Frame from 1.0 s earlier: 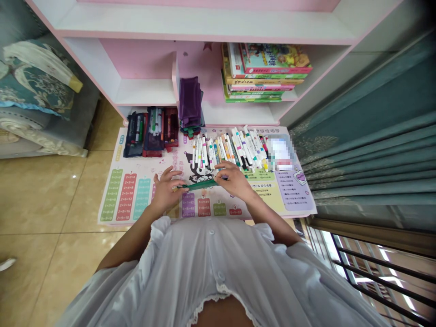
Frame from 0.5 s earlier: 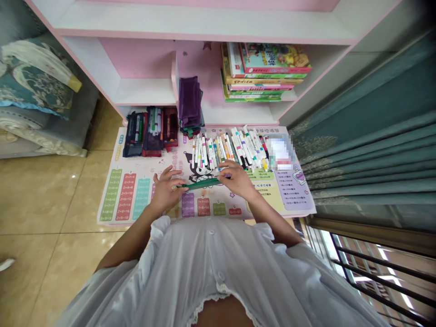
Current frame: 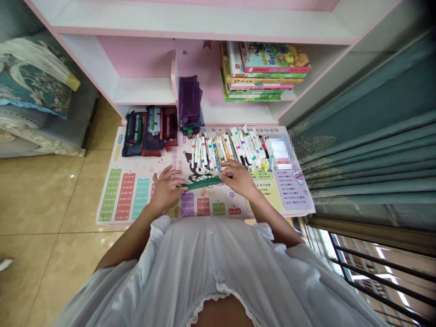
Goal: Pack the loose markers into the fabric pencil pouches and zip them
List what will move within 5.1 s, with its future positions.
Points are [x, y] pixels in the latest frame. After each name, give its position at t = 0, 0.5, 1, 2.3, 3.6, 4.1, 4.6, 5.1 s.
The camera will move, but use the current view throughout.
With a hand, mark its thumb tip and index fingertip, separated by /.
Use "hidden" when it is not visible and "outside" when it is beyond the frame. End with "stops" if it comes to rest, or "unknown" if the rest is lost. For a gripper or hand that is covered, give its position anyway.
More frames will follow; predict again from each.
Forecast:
green mesh pencil pouch: [203, 183] [205, 182] [206, 182] [210, 181] [212, 180] [213, 179] [214, 173] [210, 173]
left hand: [186, 187]/[184, 188] [186, 187]/[183, 188] [185, 187]/[183, 188] [185, 187]/[182, 188] [184, 188]/[182, 189] [184, 189]/[181, 189] [189, 190]/[184, 192] [200, 201]/[194, 196]
right hand: [221, 175]/[222, 181] [224, 174]/[225, 180] [226, 173]/[228, 179] [237, 170]/[237, 176] [245, 169]/[244, 173] [245, 169]/[245, 173] [227, 167]/[231, 170] [217, 170]/[218, 181]

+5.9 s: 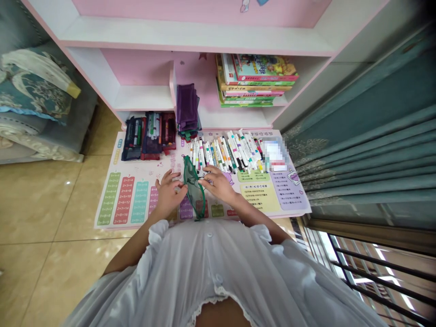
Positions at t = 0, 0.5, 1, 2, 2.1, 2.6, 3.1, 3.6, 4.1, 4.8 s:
white marker with dark cap: hidden hidden [228, 154] [189, 183] [189, 183] hidden hidden hidden hidden hidden
white marker: hidden hidden hidden hidden hidden hidden [227, 156] [192, 178] [188, 176] hidden
right hand: [201, 180]/[205, 185] [225, 165]/[226, 169] [224, 168]/[226, 172] [194, 195]/[195, 195] [193, 195]/[195, 194] [221, 165]/[224, 171] [222, 168]/[223, 174] [201, 193]/[205, 198] [194, 191]/[195, 190] [228, 165]/[229, 167]

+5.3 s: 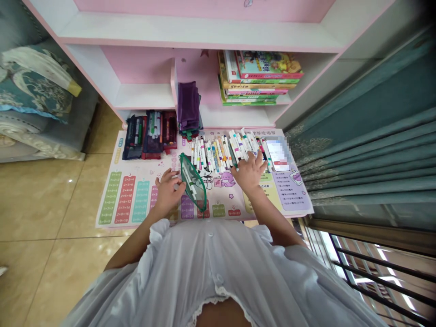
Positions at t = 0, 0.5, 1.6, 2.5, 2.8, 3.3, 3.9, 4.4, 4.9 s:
white marker with dark cap: [232, 156] [227, 165] [190, 178] hidden hidden hidden hidden hidden hidden
orange marker: hidden [219, 150] [219, 150] [219, 151] [213, 162] [192, 178] stops
right hand: [236, 167]/[238, 169] [231, 174]/[232, 179] [193, 192]/[197, 191] [223, 157]/[224, 161] [217, 172]/[219, 177] [199, 191]/[202, 194] [204, 174]/[207, 175] [246, 160]/[249, 160] [237, 163]/[238, 170]

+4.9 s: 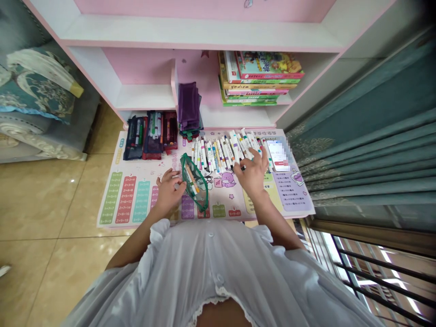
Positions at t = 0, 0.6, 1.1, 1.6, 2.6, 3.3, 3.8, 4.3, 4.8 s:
white marker with black cap: [236, 157] [193, 182] stops
white marker with colored band: hidden hidden hidden [239, 147] [197, 177] stops
right hand: [237, 163]/[239, 170] [197, 189]/[199, 192] [195, 186]/[199, 187] [240, 152]/[242, 153] [203, 187]/[206, 191] [201, 179]/[205, 181] [238, 153]/[242, 154] stops

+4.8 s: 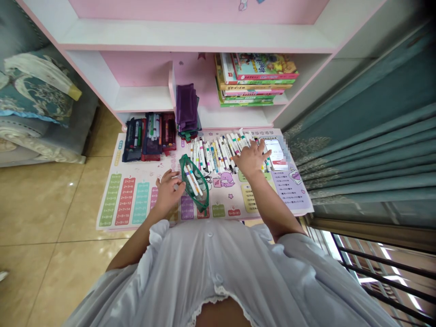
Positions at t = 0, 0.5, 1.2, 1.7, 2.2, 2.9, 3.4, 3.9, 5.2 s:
white marker with colored band: [235, 150] [219, 156] [192, 178] [194, 181] [193, 181] hidden hidden hidden hidden
white marker with purple band: hidden hidden hidden hidden [225, 155] [198, 182] [193, 180] [194, 181] hidden
white marker with colored band: hidden hidden hidden hidden hidden hidden hidden [211, 158] [197, 181]
right hand: [235, 155]/[241, 155] [222, 169]/[225, 172] [198, 190]/[201, 190] [221, 168]/[224, 170] [227, 167]/[230, 171] [205, 193]/[208, 197] [196, 195]/[200, 195] [212, 168]/[215, 167] [205, 191]/[207, 193]

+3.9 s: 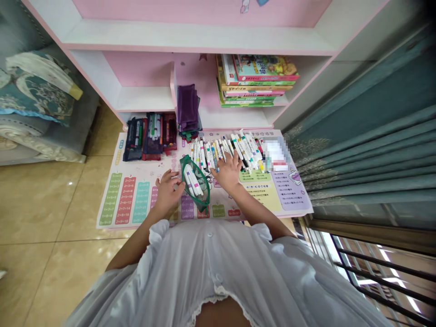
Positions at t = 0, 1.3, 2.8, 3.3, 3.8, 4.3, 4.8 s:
white marker with colored band: [212, 158] [197, 181] hidden hidden hidden hidden hidden
white marker with colored band: hidden hidden [221, 158] [213, 167] [195, 180] [193, 179] hidden
right hand: [213, 168]/[216, 167] [205, 191]/[207, 193] [225, 166]/[226, 168] [219, 178]/[220, 183] [203, 192]/[206, 195] [196, 194]/[201, 196] [205, 184]/[207, 187]

